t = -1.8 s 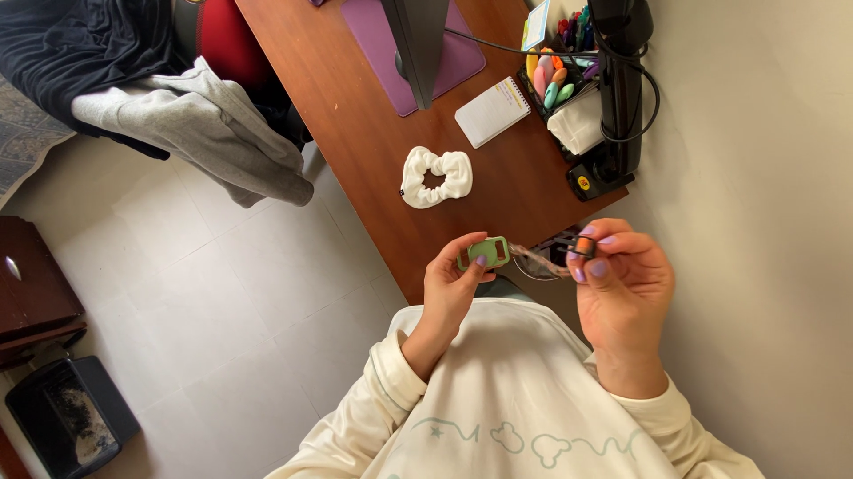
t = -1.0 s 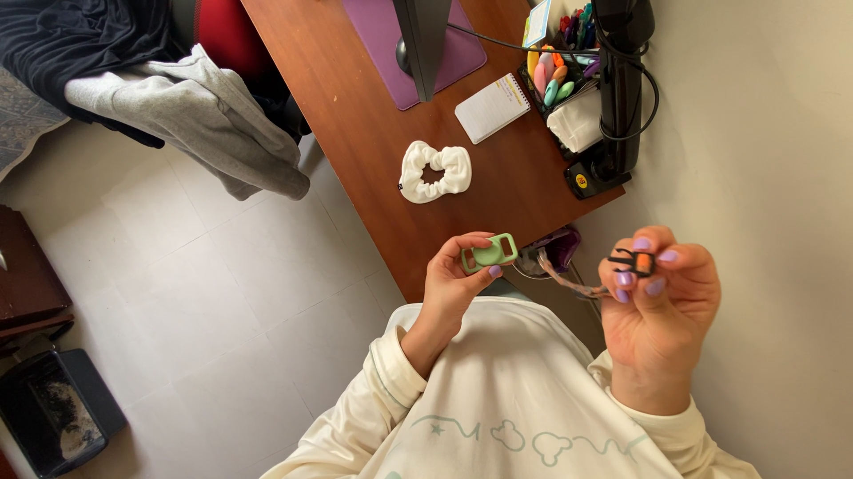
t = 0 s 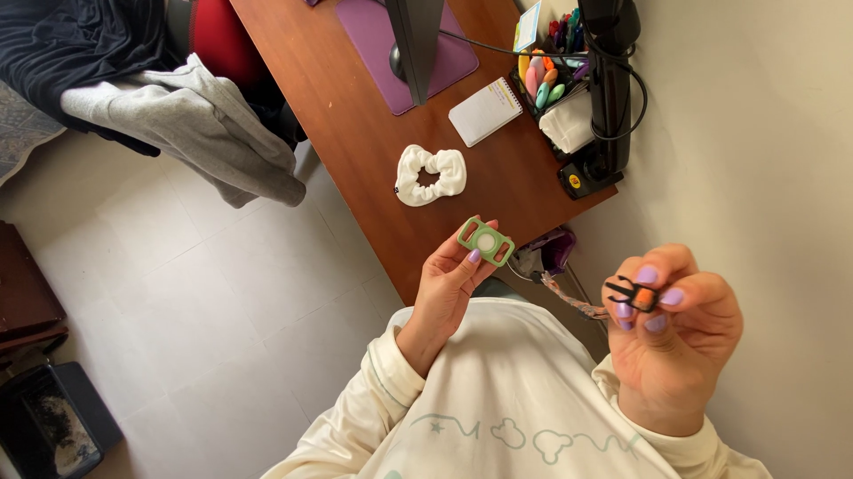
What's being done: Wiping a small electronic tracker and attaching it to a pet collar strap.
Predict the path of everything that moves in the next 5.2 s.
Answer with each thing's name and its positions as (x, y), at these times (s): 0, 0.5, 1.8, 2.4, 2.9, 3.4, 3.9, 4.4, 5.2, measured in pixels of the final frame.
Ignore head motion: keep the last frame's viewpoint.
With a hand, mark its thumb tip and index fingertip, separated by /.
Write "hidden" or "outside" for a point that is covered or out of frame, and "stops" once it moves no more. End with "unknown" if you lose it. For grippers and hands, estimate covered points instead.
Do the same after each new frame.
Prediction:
green silicone tracker holder: (485, 241) (486, 252) (499, 252) (498, 253) (521, 264) (525, 261) (530, 268) (530, 270) (503, 264)
orange patterned pet collar with black buckle: (589, 309) (552, 276) (534, 263) (602, 311) (607, 299) (604, 300) (606, 293) (592, 290) (586, 262)
left hand: (476, 254)/(479, 220) (481, 266)/(475, 219) (506, 268)/(486, 215) (499, 271)/(490, 234) (522, 285)/(515, 247) (527, 284)/(520, 244) (531, 289)/(526, 251) (533, 292)/(530, 248) (491, 260)/(508, 233)
right hand: (649, 319)/(667, 305) (570, 273)/(581, 259) (539, 267)/(543, 254) (677, 312)/(710, 283) (684, 301)/(735, 279) (686, 300)/(733, 279) (690, 290)/(739, 271) (654, 277)/(693, 256) (663, 237)/(688, 227)

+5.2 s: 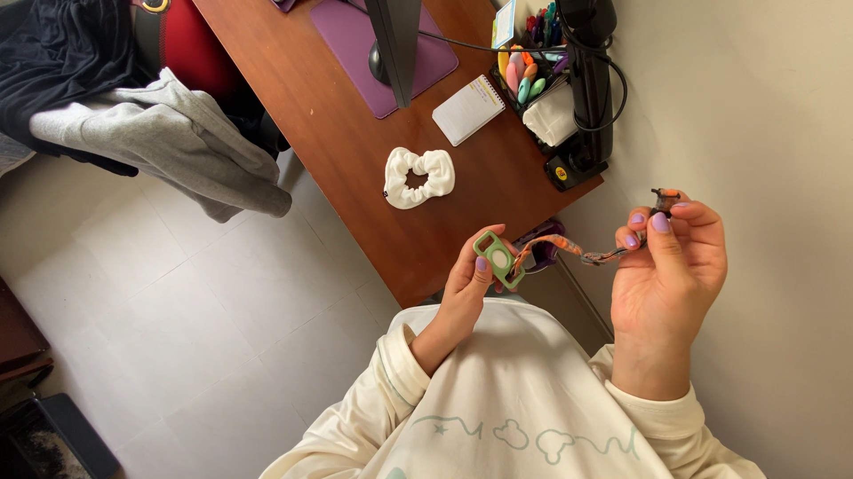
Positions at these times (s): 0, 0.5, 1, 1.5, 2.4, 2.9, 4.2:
green silicone tracker holder: (498, 259) (508, 260) (514, 254) (520, 258) (493, 263) (465, 272) (464, 267)
orange patterned pet collar with black buckle: (581, 253) (531, 274) (493, 269) (477, 261) (490, 248) (501, 259) (481, 238)
left hand: (486, 257)/(501, 228) (514, 275)/(510, 237) (480, 261)/(489, 259) (455, 264)/(461, 240) (468, 253)/(483, 257) (449, 260)/(460, 258) (452, 254)/(456, 252)
right hand: (656, 223)/(680, 212) (499, 287)/(500, 241) (503, 262)/(507, 233) (513, 270)/(513, 235) (493, 263)/(492, 234) (540, 237)/(531, 238) (504, 252)/(509, 245)

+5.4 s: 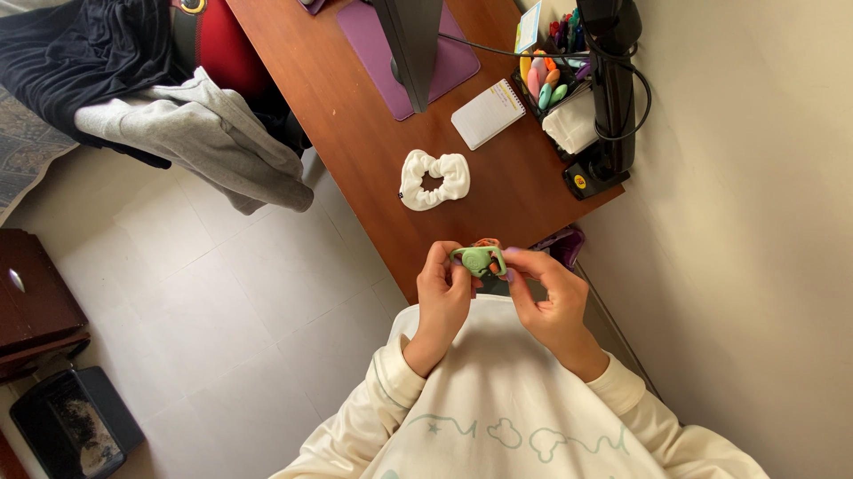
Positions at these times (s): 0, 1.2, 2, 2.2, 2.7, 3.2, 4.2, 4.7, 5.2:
green silicone tracker holder: (477, 261) (478, 250) (502, 276) (499, 270) (493, 275) (467, 273) (494, 271) (504, 260) (503, 276)
orange patterned pet collar with black buckle: (489, 246) (509, 251) (539, 260) (531, 258) (528, 264) (511, 265) (525, 269) (516, 266) (529, 274)
left hand: (458, 262)/(469, 256) (478, 255)/(475, 254) (499, 281)/(501, 272) (498, 276)/(495, 266) (500, 277)/(485, 277) (479, 270)/(462, 281) (503, 291)/(495, 267) (483, 286)/(470, 266) (485, 270)/(478, 250)
right hand: (510, 265)/(507, 253) (553, 257)/(547, 257) (572, 236)/(575, 222) (543, 252)/(545, 236) (540, 262)/(541, 263) (533, 266)/(531, 265) (507, 266)/(506, 240) (515, 261)/(519, 255) (514, 282)/(518, 278)

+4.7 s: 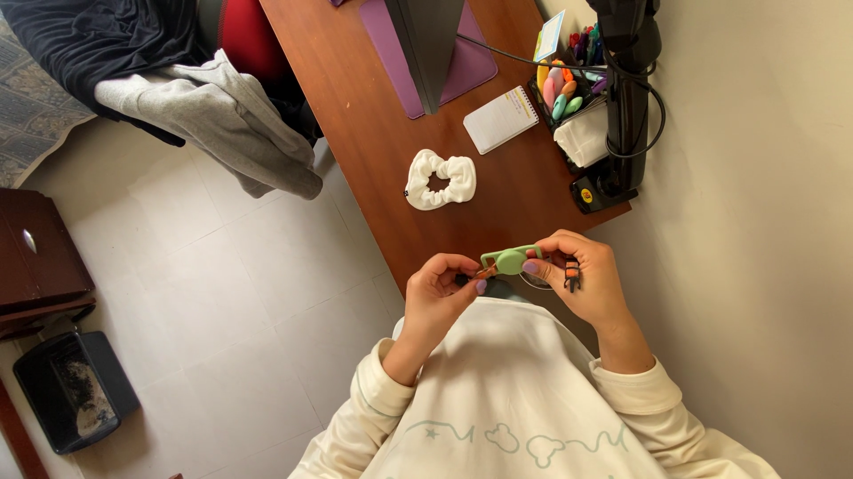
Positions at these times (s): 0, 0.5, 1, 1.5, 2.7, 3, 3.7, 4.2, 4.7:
green silicone tracker holder: (512, 261) (510, 277) (498, 261) (495, 261) (495, 250) (495, 258) (489, 271) (487, 272) (481, 260)
orange patterned pet collar with black buckle: (524, 267) (537, 276) (524, 257) (517, 248) (511, 261) (510, 268) (504, 285) (506, 275) (502, 260)
left hand: (489, 286)/(477, 265) (492, 270)/(486, 249) (480, 275)/(473, 269) (493, 286)/(479, 279) (477, 242)/(468, 224) (482, 247)/(470, 247) (476, 257)/(478, 247) (463, 270)/(463, 260) (459, 264)/(464, 244)
right hand: (523, 263)/(528, 256) (521, 283)/(525, 280) (523, 262)/(523, 245) (510, 240)/(508, 240) (513, 264)/(502, 254) (505, 273)/(499, 276) (496, 285)/(525, 298) (495, 283)/(496, 279) (510, 255)/(512, 256)

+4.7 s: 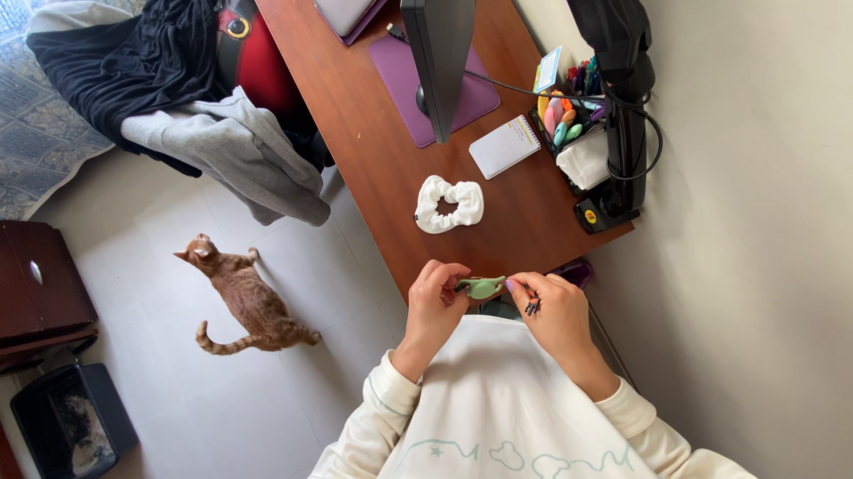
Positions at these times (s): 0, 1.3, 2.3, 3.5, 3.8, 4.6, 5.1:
green silicone tracker holder: (482, 287) (470, 270) (504, 276) (496, 273) (499, 274) (501, 281) (503, 291)
orange patterned pet collar with black buckle: (503, 287) (507, 270) (550, 274) (530, 269) (528, 268) (532, 275) (532, 287)
left hand: (461, 291)/(466, 272) (482, 274)/(476, 253) (497, 284)/(511, 255) (501, 282)/(505, 256) (504, 285)/(507, 256) (504, 286)/(510, 268) (461, 252)/(510, 278)
right hand: (510, 283)/(512, 283) (527, 274)/(531, 283) (550, 274)/(542, 256) (536, 272)/(532, 272) (533, 270)/(529, 271) (522, 284)/(528, 281) (515, 300)/(512, 272)

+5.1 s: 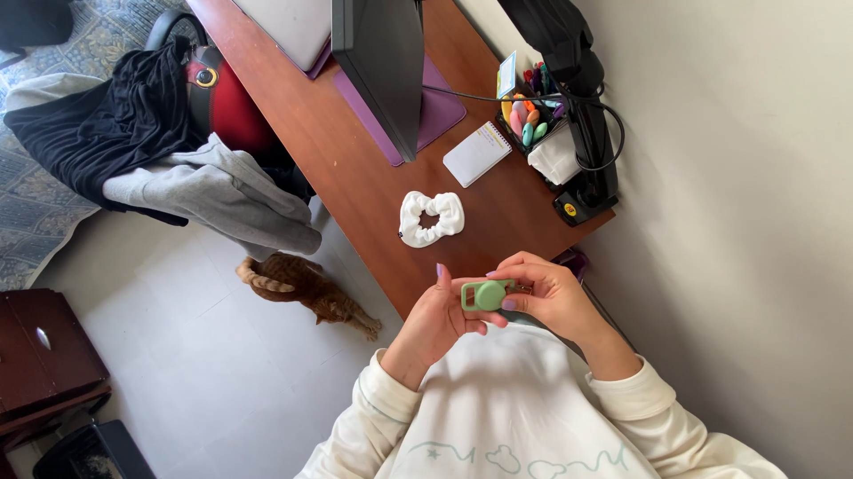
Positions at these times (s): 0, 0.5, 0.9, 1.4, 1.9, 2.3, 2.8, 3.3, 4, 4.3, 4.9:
green silicone tracker holder: (488, 295) (495, 298) (495, 287) (496, 282) (487, 284) (495, 291) (502, 291) (489, 281) (497, 298) (496, 293) (513, 295)
orange patterned pet collar with black buckle: (516, 287) (518, 298) (468, 283) (515, 286) (501, 274) (513, 283) (505, 312) (492, 284) (500, 279) (507, 272) (514, 289)
left hand: (441, 264)/(494, 281) (478, 275)/(480, 265) (439, 278)/(452, 272) (463, 269)/(468, 251) (485, 277)/(492, 268) (503, 293)/(496, 270) (505, 295)/(481, 252) (496, 286)/(483, 260) (500, 303)/(493, 264) (499, 298)/(494, 261) (511, 303)/(506, 268)
right hand: (501, 303)/(495, 276) (509, 303)/(501, 282) (511, 292)/(502, 272) (511, 290)/(505, 268) (532, 261)/(507, 263) (509, 251)/(505, 234) (504, 269)/(499, 270) (491, 289)/(486, 267) (495, 279)/(493, 271) (519, 251)/(515, 253) (523, 222)/(519, 225)

